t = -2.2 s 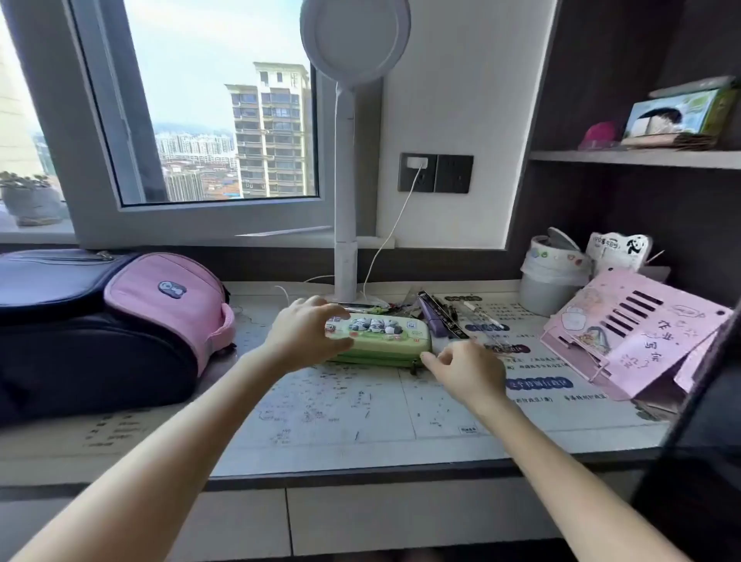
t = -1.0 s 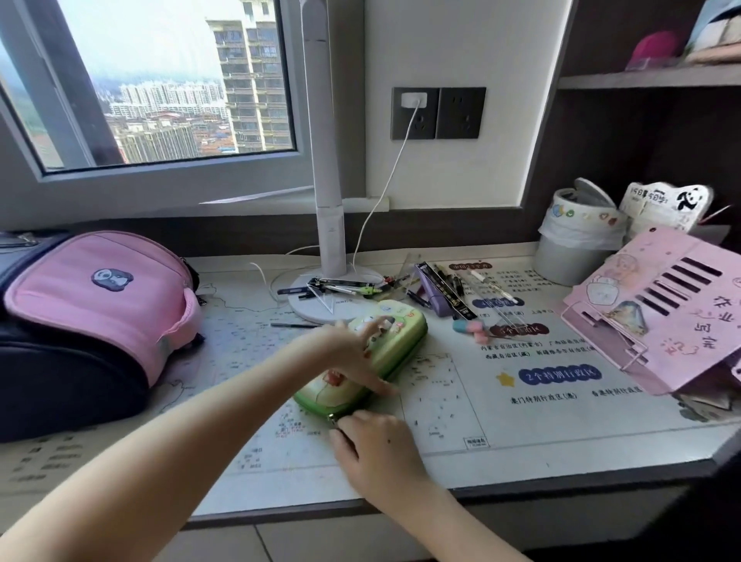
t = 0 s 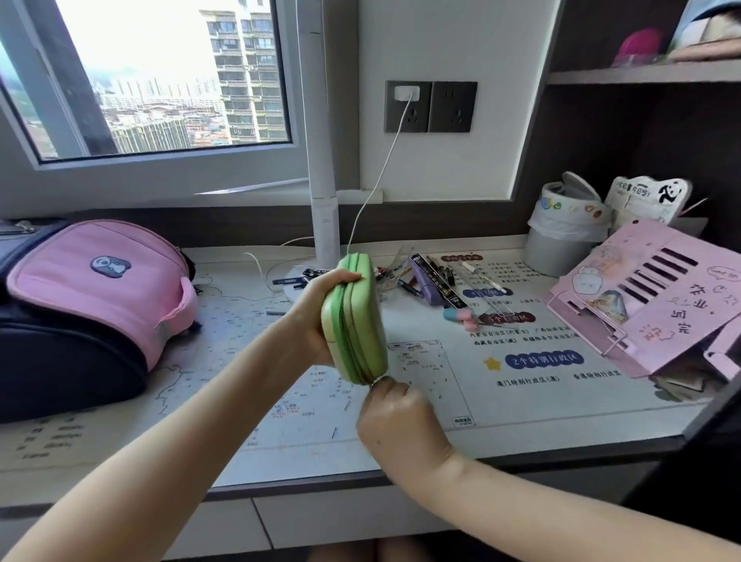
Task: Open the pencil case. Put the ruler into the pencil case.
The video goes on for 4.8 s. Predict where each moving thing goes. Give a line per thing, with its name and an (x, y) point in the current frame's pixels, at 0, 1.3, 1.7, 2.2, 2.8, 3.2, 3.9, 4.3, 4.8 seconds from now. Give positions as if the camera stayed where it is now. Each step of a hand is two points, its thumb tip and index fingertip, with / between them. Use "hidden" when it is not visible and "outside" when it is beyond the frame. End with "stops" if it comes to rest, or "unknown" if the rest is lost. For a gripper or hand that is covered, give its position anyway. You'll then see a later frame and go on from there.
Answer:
green zippered pencil case: (354, 320) (366, 368) (364, 371) (364, 371) (367, 367) (367, 367) (365, 370) stops
clear ruler and protractor bunch: hidden (397, 261) (397, 261) (390, 275) (434, 297) (430, 357) (411, 393) (382, 397) (372, 397)
left hand: (368, 281)/(380, 310) (317, 317)/(319, 304) (299, 295)/(306, 284) (297, 294)/(303, 285) (358, 409)/(363, 383) (351, 411)/(352, 382) (333, 328)/(330, 330) stops
right hand: (405, 404)/(394, 427) (418, 313)/(418, 317) (399, 282)/(391, 263) (408, 286)/(402, 289) (496, 305)/(490, 298) (484, 351)/(485, 345) (460, 379)/(450, 365) (407, 380)/(399, 371) (502, 304)/(513, 305)

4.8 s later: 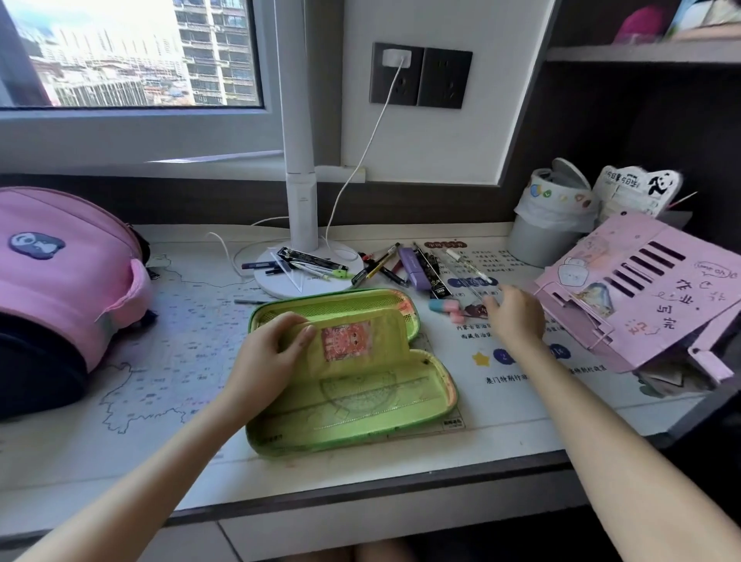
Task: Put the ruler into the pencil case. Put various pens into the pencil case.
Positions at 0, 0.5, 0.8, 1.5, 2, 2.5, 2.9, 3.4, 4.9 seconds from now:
clear wavy-edged stencil ruler: (482, 299) (490, 301) (437, 350) (352, 420) (335, 428) (335, 428) (335, 428) (335, 428) hidden
clear set square: hidden hidden hidden (482, 328) (485, 336) (511, 435) (487, 365) (339, 418) hidden
black retractable pen: hidden hidden hidden hidden hidden hidden hidden (376, 270) (395, 278)
left hand: (313, 326)/(314, 320) (312, 329)/(313, 325) (307, 324)/(310, 306) (300, 324)/(300, 301) (300, 326)/(298, 302) (299, 325)/(305, 316) (299, 325)/(305, 318) (304, 325)/(308, 319) (272, 281)/(279, 279)
right hand: (491, 296)/(502, 297) (513, 284)/(511, 285) (448, 339)/(437, 346) (404, 384)/(381, 385) (473, 322)/(485, 303) (501, 482)/(469, 390) (489, 348)/(474, 340) (316, 417)/(343, 402) (413, 275)/(415, 287)

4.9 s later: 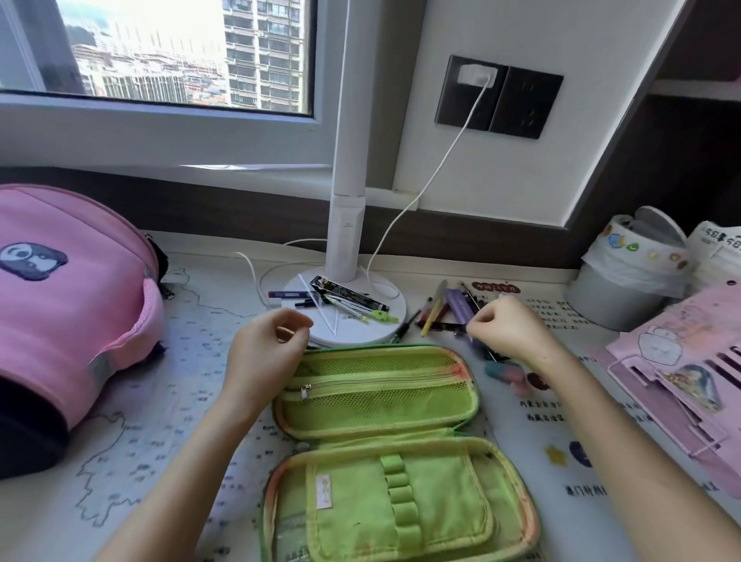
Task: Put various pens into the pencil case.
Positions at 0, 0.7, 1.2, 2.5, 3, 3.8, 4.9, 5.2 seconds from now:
green zippered pencil case: (388, 452) (388, 452) (387, 453) (396, 442) (396, 442) (396, 442) (402, 446) (400, 448)
black retractable pen: (446, 328) (356, 427) (328, 458) (386, 442) stops
black and white refill box: (350, 294) (350, 294) (350, 294) (350, 294) (352, 293) (422, 355) (374, 459) (389, 483)
clear triangular ruler: (324, 307) (324, 307) (324, 307) (324, 307) (355, 312) (430, 324) (498, 469) (492, 525)
left hand: (306, 325)/(315, 323) (340, 442)/(341, 433) (310, 480)/(320, 467) (287, 347)/(293, 336) (241, 326)/(232, 301) (372, 416)/(358, 394) (361, 541)/(338, 466) (361, 491)/(352, 473)
right hand: (472, 332)/(473, 348) (451, 414)/(438, 413) (445, 423)/(434, 438) (400, 357)/(400, 359) (334, 301)/(326, 295) (442, 382)/(430, 376) (533, 490)/(521, 488) (534, 549)/(516, 527)

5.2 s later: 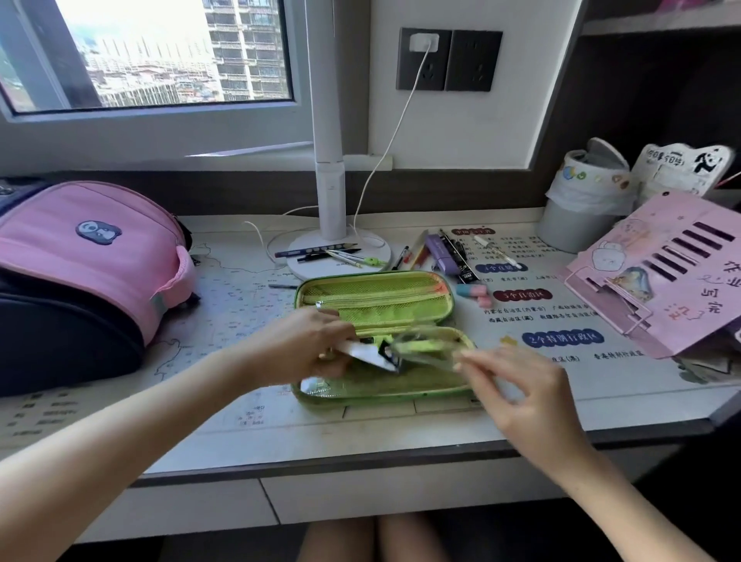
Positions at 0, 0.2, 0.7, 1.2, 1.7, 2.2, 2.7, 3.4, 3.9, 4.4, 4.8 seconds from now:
black and white refill box: (368, 353) (346, 284) (342, 313) (347, 274) (289, 264) (285, 266) (314, 252) (365, 253) (315, 270) stops
clear triangular ruler: (426, 350) (398, 367) (368, 372) hidden hidden hidden hidden hidden hidden hidden hidden
slim grey lead tube: (285, 286) (285, 286) (285, 286) (285, 286) (285, 286) (285, 286) (285, 286) (285, 286) (285, 286) (277, 269) (335, 249)
left hand: (349, 362)/(343, 352) (344, 302)/(322, 312) (352, 342)/(330, 345) (348, 312)/(347, 311) (303, 296)/(297, 309) (298, 291)/(297, 300) (317, 296)/(318, 287) (340, 299)/(333, 297) (343, 298)/(340, 298) (260, 271)/(261, 263) (349, 294)/(339, 299)
right hand: (457, 364)/(446, 355) (437, 363)/(427, 355) (436, 363)/(403, 352) (365, 273)/(370, 254) (319, 295)/(332, 294) (405, 290)/(400, 295) (341, 256)/(346, 250) (419, 258)/(415, 253) (346, 255)/(340, 263) (278, 268)/(289, 272) (351, 256)/(351, 261)

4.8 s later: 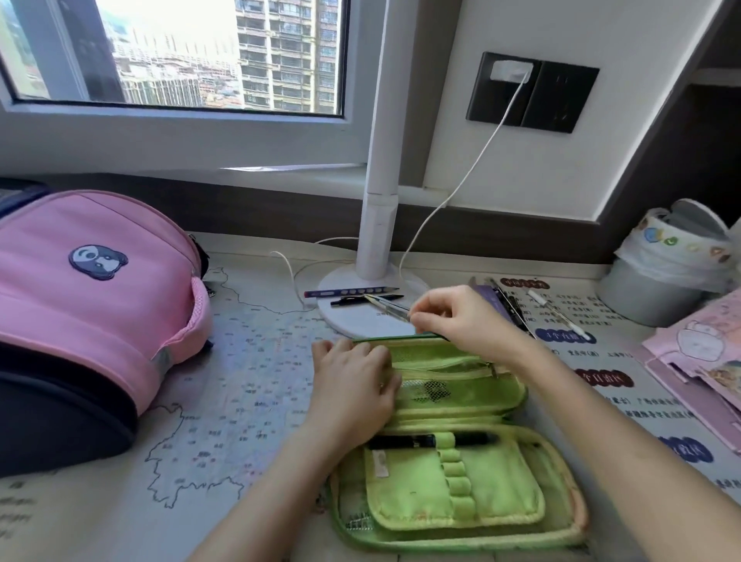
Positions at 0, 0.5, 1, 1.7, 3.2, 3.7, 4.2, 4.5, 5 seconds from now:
green zippered pencil case: (442, 437) (446, 433) (443, 434) (428, 473) (415, 481) (415, 482) (419, 473) (415, 468) (406, 457)
green and silver drawing compass: (390, 307) (400, 309) (414, 295) (408, 408) hidden hidden hidden hidden hidden
long purple stationery box: (491, 301) (491, 301) (491, 301) (491, 301) (414, 395) (426, 395) (437, 395) (433, 381) (433, 381)
left hand: (403, 367)/(385, 367) (401, 372)/(393, 377) (400, 370)/(393, 378) (395, 383)/(384, 388) (382, 383)/(362, 404) (397, 390)/(383, 405) (416, 415)/(406, 394) (415, 384)/(397, 381) (409, 352)/(401, 354)
right hand: (408, 317)/(407, 323) (408, 294)/(410, 301) (426, 313)/(429, 302) (461, 376)/(436, 365) (437, 382)/(424, 390) (438, 393)/(441, 379) (457, 356)/(460, 363) (451, 357)/(452, 364) (517, 320)/(516, 322)

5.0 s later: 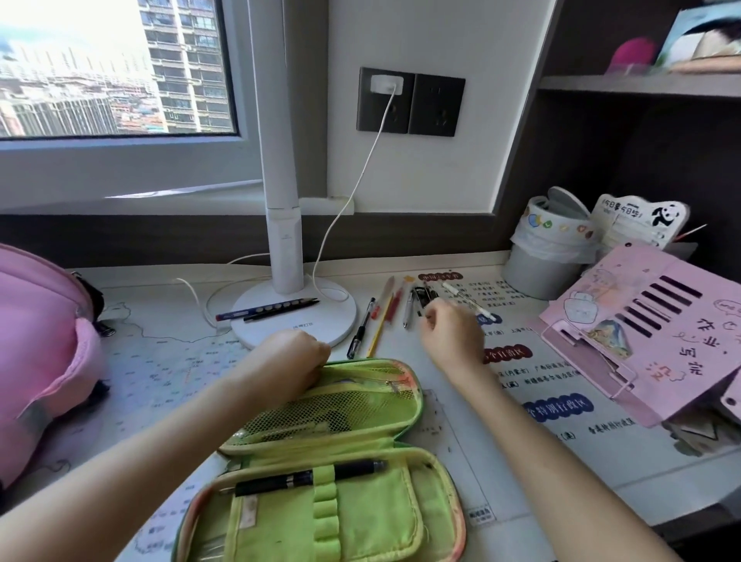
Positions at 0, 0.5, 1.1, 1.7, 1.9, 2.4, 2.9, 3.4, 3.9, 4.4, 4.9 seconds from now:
green zippered pencil case: (323, 463) (322, 464) (318, 465) (316, 463) (316, 462) (317, 462) (312, 469) (316, 462) (313, 463) (320, 486) (325, 495)
black and white refill box: (425, 300) (420, 292) (308, 374) (276, 390) (276, 390) (276, 390) (276, 390) (276, 390) (276, 390) (276, 390) hidden
thin black pen refill: (423, 330) (423, 330) (423, 330) (423, 323) (423, 321) (409, 280) hidden hidden hidden hidden hidden
left hand: (323, 359)/(317, 362) (318, 364)/(317, 366) (314, 355)/(312, 358) (310, 360)/(305, 363) (312, 360)/(306, 361) (309, 357)/(304, 360) (314, 354)/(308, 361) (321, 369)/(308, 363) (302, 364)/(300, 364) (316, 378)/(319, 380) (399, 397)/(379, 394)
right hand: (424, 312)/(425, 314) (453, 304)/(445, 309) (373, 373)/(361, 374) (410, 321)/(402, 320) (428, 330)/(437, 334) (423, 310)/(423, 322) (334, 381)/(341, 376) (325, 368)/(359, 353) (387, 398)/(378, 393) (381, 387)/(381, 395) (409, 379)/(402, 371)

